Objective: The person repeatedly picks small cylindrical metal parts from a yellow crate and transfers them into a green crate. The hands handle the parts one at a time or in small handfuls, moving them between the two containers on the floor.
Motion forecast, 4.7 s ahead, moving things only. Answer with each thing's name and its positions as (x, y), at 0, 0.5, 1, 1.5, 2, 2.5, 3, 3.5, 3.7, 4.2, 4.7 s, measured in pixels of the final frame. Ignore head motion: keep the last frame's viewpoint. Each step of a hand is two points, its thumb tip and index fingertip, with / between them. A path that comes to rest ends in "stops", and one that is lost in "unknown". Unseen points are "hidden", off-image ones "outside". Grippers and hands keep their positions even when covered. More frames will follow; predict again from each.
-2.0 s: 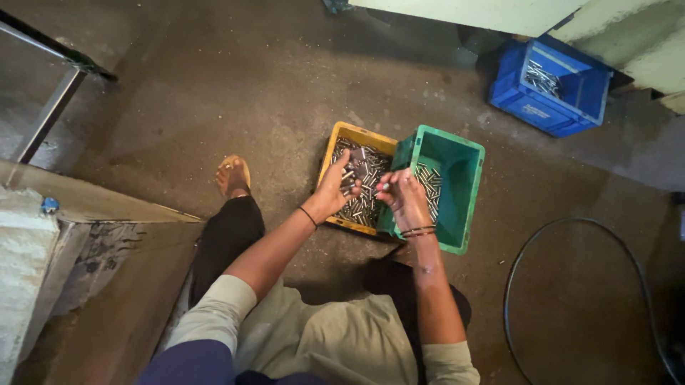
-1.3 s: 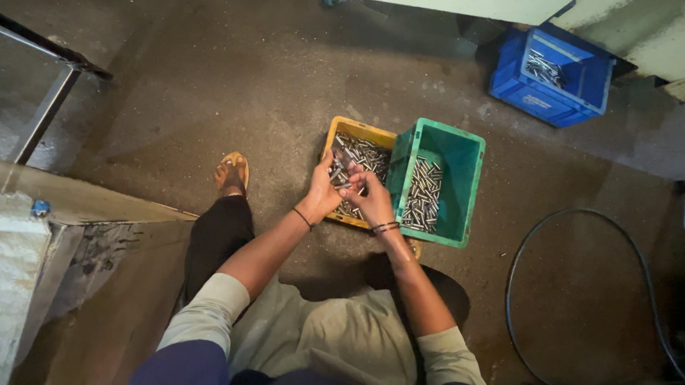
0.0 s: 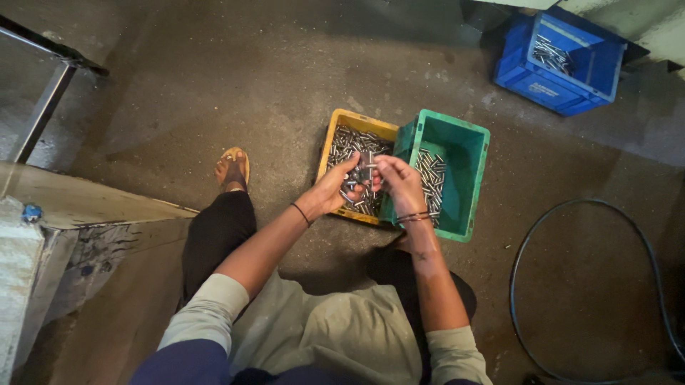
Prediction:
flat slotted metal gauge: (366, 167) (349, 158) (339, 150) (341, 157) (341, 156) (355, 174) (355, 176) (347, 172) (351, 173) (345, 164) (344, 162)
handful of steel pins: (351, 186) (343, 175) (338, 171) (339, 172) (338, 170) (342, 183) (343, 184) (335, 183) (340, 183) (338, 177) (337, 178)
small steel pin: hidden hidden hidden hidden (342, 178) (368, 175) (367, 177) (370, 163) (370, 164) (383, 158) hidden
left hand: (357, 152)/(371, 170) (337, 141)/(349, 152) (325, 138)/(339, 149) (328, 141)/(340, 149) (327, 143)/(340, 151) (349, 155)/(353, 172) (351, 156)/(356, 172) (342, 155)/(346, 171) (346, 156)/(352, 172) (337, 148)/(345, 161) (328, 147)/(354, 159)
right hand: (381, 164)/(375, 162) (368, 174)/(368, 176) (338, 190)/(347, 180) (340, 185)/(351, 176) (342, 179)/(346, 173) (378, 178)/(378, 169) (374, 180)/(374, 176) (374, 173)/(377, 165) (374, 174)/(378, 166) (387, 168)/(389, 160) (340, 194)/(344, 180)

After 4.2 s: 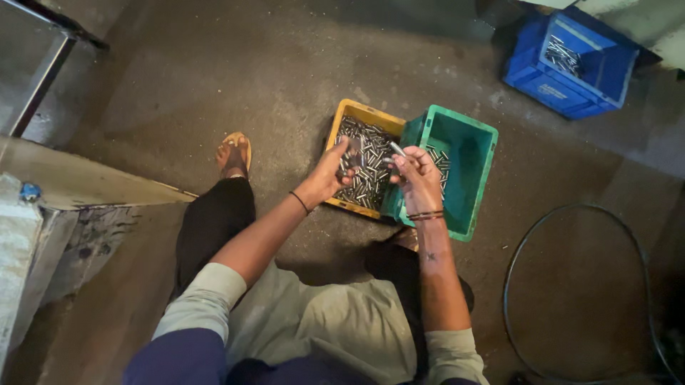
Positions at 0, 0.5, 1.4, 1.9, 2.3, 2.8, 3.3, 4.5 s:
flat slotted metal gauge: (354, 152) (354, 150) (373, 165) (370, 157) (356, 152) (362, 150) (374, 161) (365, 137)
handful of steel pins: (346, 166) (345, 167) (359, 178) (359, 172) (349, 166) (353, 168) (360, 177) (356, 160)
small steel pin: hidden (350, 176) (379, 164) (386, 158) hidden hidden hidden hidden
small steel pin: hidden hidden hidden hidden (351, 170) (374, 166) (385, 159) hidden
left hand: (347, 135)/(354, 149) (337, 133)/(364, 148) (366, 147)/(375, 163) (362, 137)/(372, 155) (342, 133)/(357, 143) (347, 140)/(363, 147) (363, 142)/(372, 160) (352, 124)/(362, 127)
right hand: (401, 159)/(403, 151) (348, 184)/(352, 170) (387, 167)/(381, 160) (394, 155)/(388, 155) (349, 175)/(358, 168) (382, 167)/(385, 163) (388, 161)/(385, 156) (359, 167)/(365, 158)

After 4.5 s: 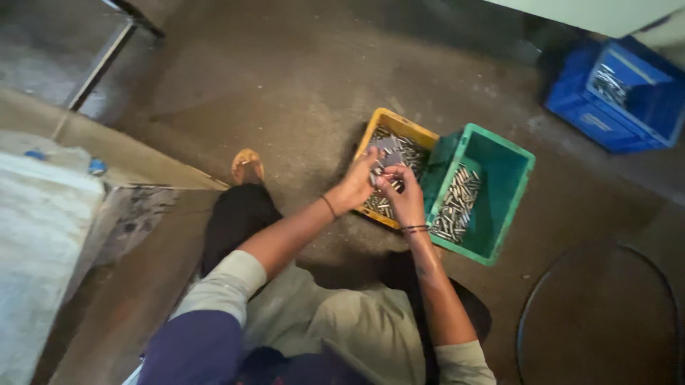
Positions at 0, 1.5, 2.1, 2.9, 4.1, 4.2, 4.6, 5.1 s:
flat slotted metal gauge: (389, 152) (398, 166) (390, 143) (387, 162) (380, 149) (381, 151) (387, 160) (389, 163)
small steel pin: hidden hidden hidden hidden (383, 176) (398, 162) (405, 164) (399, 165)
left hand: (377, 138)/(386, 142) (391, 142)/(400, 164) (374, 137)/(385, 144) (380, 143)/(393, 163) (368, 137)/(393, 147) (368, 137)/(389, 145) (379, 141)/(394, 155) (383, 141)/(396, 158)
right hand: (379, 180)/(386, 172) (413, 165)/(408, 164) (374, 172)/(383, 165) (401, 163)/(395, 159) (385, 178)/(382, 179) (399, 170)/(395, 168) (401, 168)/(399, 158) (401, 167)/(397, 161)

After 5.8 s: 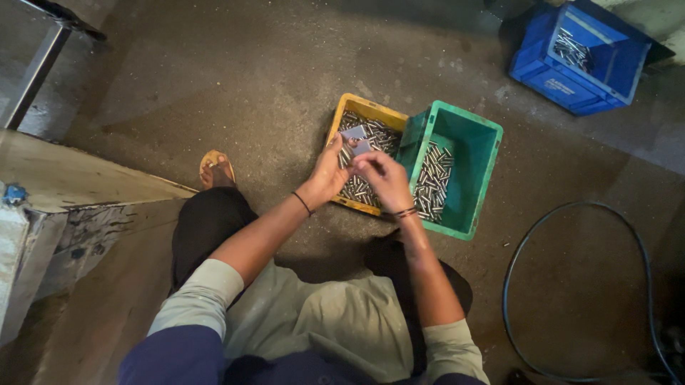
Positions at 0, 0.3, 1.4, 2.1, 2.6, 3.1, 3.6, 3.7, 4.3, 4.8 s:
flat slotted metal gauge: (356, 140) (359, 135) (368, 141) (352, 150) (348, 152) (346, 154) (351, 155) (343, 152) (350, 157) (336, 156)
small steel pin: hidden hidden hidden (383, 151) (355, 163) (351, 164) (353, 166) (353, 165) (359, 162) hidden
left hand: (337, 129)/(355, 134) (352, 137)/(364, 136) (353, 142)/(365, 143) (336, 123)/(352, 137) (341, 126)/(359, 142) (341, 124)/(350, 149) (344, 129)/(349, 153) (334, 122)/(339, 151) (344, 127)/(349, 152) (331, 127)/(345, 145)
right hand: (361, 163)/(359, 155) (348, 168)/(360, 143) (347, 177)/(353, 163) (380, 154)/(379, 143) (359, 165)/(355, 159) (356, 166)/(352, 161) (359, 165)/(354, 166) (361, 166)/(355, 165) (357, 165)/(359, 157) (384, 157)/(383, 141)

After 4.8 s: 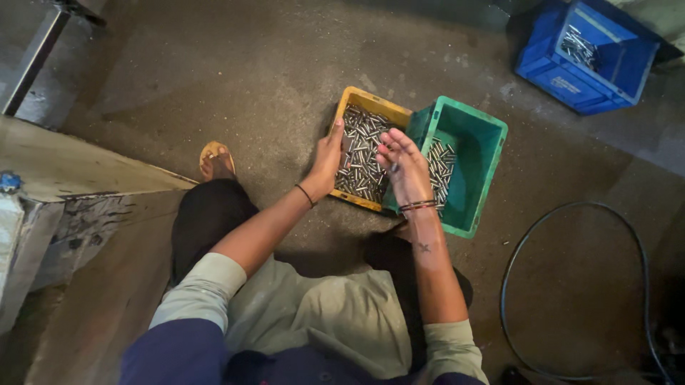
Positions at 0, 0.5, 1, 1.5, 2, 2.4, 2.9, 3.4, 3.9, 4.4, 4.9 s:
flat slotted metal gauge: (344, 148) (348, 154) (338, 143) (356, 142) (362, 145) (356, 144) (353, 146) (353, 145) (345, 148) stops
handful of steel pins: hidden hidden hidden hidden hidden hidden hidden (440, 184) (479, 191) (487, 187) (493, 185)
right hand: (393, 150)/(391, 134) (364, 159)/(362, 151) (383, 152)/(378, 149) (405, 170)/(440, 152) (396, 203)/(413, 166) (388, 197)/(412, 170) (390, 190)/(408, 166) (428, 160)/(437, 155) (521, 163)/(503, 164) (512, 157)/(503, 159) (520, 155)/(510, 155)

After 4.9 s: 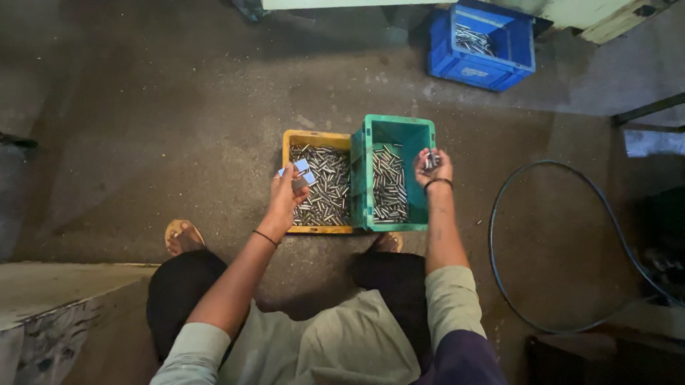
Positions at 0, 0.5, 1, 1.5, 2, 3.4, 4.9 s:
flat slotted metal gauge: (303, 172) (309, 166) (303, 163) (306, 163) (325, 169) (332, 179) (305, 169)
handful of steel pins: (431, 161) (398, 153) (309, 188) (305, 188) (313, 189) (318, 196) (300, 191)
left hand: (289, 157)/(297, 167) (295, 161)/(313, 159) (290, 165)/(302, 164) (291, 163)/(306, 163) (309, 167)/(321, 177) (316, 168)/(327, 183) (285, 166)/(303, 175)
right hand: (442, 131)/(434, 134) (415, 128)/(404, 130) (330, 173)/(316, 177) (346, 164)/(340, 157) (360, 169)/(349, 148) (345, 179)/(341, 168) (337, 236)/(334, 230)

